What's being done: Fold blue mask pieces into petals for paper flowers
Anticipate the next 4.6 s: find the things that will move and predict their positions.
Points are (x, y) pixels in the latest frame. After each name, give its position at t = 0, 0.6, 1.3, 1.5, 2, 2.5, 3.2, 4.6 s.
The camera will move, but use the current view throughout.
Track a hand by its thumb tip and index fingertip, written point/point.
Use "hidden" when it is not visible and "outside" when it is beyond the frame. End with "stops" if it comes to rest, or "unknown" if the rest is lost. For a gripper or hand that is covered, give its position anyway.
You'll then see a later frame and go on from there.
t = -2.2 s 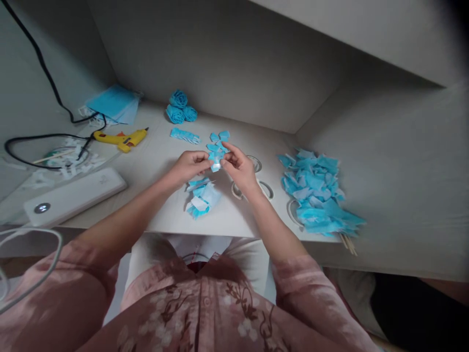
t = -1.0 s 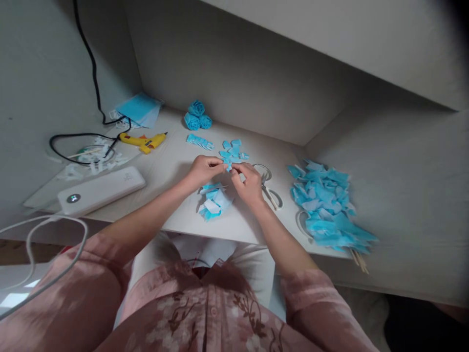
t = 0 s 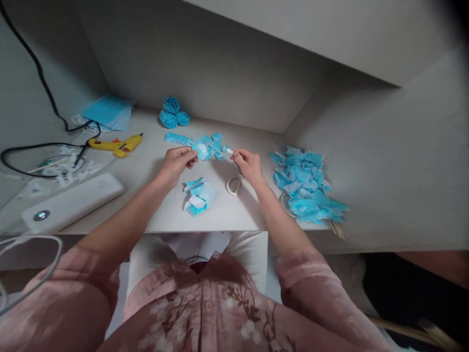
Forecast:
blue and white mask piece: (202, 150) (202, 150) (209, 155) stops
left hand: (200, 153)/(196, 160) (198, 153)/(196, 159) (205, 158)/(201, 165) (207, 160)/(202, 167) (206, 154)/(204, 158) (205, 155)/(200, 161) (206, 156)/(202, 162) (203, 163)/(205, 165)
right hand: (234, 154)/(229, 157) (244, 165)/(241, 169) (226, 157)/(221, 153) (214, 155)/(211, 150) (213, 151)/(210, 141) (215, 149)/(211, 144) (213, 161)/(212, 150) (213, 161)/(208, 149)

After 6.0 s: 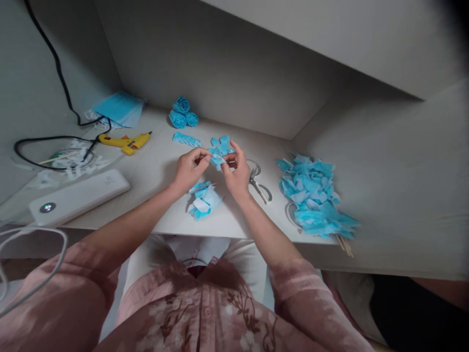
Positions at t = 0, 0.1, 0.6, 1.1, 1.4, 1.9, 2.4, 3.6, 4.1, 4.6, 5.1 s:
blue and white mask piece: (217, 160) (218, 162) (218, 166) (218, 170) (221, 169) (231, 154) (215, 163) stops
left hand: (209, 159)/(211, 156) (211, 161)/(212, 160) (215, 167)/(214, 167) (217, 167)/(214, 168) (218, 172)/(215, 173) (212, 159)/(212, 153) (215, 156)/(213, 158) (214, 161)/(206, 163) (213, 161)/(206, 162) stops
right hand: (222, 160)/(228, 142) (222, 162)/(225, 142) (221, 163)/(218, 144) (214, 161)/(219, 145) (218, 157)/(226, 145) (237, 149)/(242, 137) (223, 156)/(231, 137) (238, 148)/(236, 141) (232, 152)/(235, 142) (234, 152)/(244, 133) (235, 152)/(237, 143)

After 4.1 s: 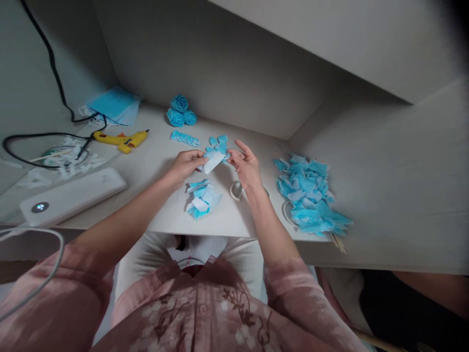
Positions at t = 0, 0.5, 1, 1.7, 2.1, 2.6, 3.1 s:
blue and white mask piece: (213, 161) (212, 160) (211, 160) (207, 154) (207, 153) (204, 168) (204, 168)
left hand: (212, 160)/(205, 161) (211, 159)/(205, 160) (210, 158)/(203, 160) (207, 154)/(199, 156) (204, 152)/(200, 156) (205, 146)/(201, 152) (221, 168)/(219, 167)
right hand: (231, 151)/(233, 141) (233, 151)/(243, 132) (235, 151)/(236, 142) (239, 161)/(233, 150) (233, 146)/(226, 140) (242, 153)/(231, 149) (241, 156)/(225, 155)

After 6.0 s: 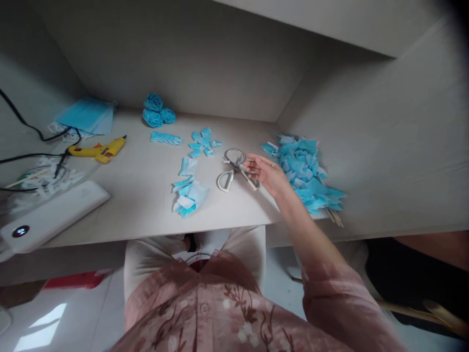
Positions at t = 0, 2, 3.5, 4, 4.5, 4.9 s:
right hand: (252, 158)/(247, 157) (250, 161)/(244, 159) (247, 161)/(241, 160) (213, 151)/(208, 151) (184, 154)/(170, 152) (146, 162)/(129, 155)

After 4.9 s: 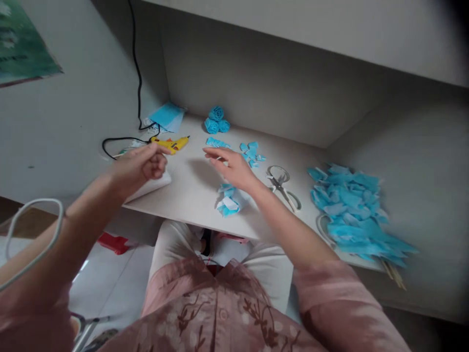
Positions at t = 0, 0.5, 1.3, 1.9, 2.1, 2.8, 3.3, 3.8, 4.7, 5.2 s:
thin white wire strip: (166, 150) (211, 178) (218, 188) (220, 185) (222, 184) hidden hidden hidden hidden hidden
left hand: (154, 148)/(166, 153) (200, 175)/(211, 181) (216, 191)/(216, 187) (216, 187)/(218, 186) (218, 187)/(220, 189) (109, 165)/(114, 169) (105, 174)/(106, 179) unknown
right hand: (211, 160)/(199, 151) (217, 179)/(210, 176) (225, 186)/(222, 187) (223, 186)/(218, 186) (224, 186)/(219, 185) (254, 183)/(247, 181) (255, 185)/(249, 184) (257, 186)/(250, 184) (152, 152)/(152, 156) (144, 144)/(148, 147)

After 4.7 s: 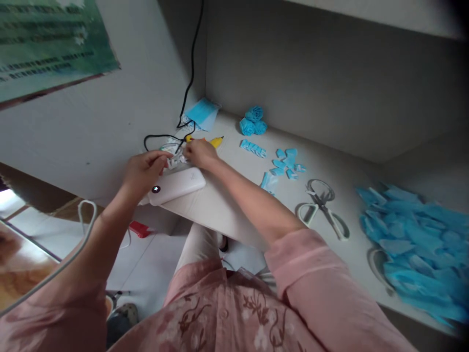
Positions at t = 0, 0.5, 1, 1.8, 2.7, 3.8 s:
white mask scrap: (177, 157) (186, 153) (190, 156) (198, 155) (234, 168) (185, 149)
left hand: (164, 158)/(171, 158) (179, 155)/(184, 156) (185, 157)/(190, 157) (192, 154)/(196, 158) (238, 165)/(234, 175) (182, 137)/(184, 147)
right hand: (187, 152)/(186, 156) (187, 148)/(189, 150) (191, 151)/(191, 148) (195, 150)/(196, 153) (236, 166)/(232, 169) (298, 173)/(282, 171)

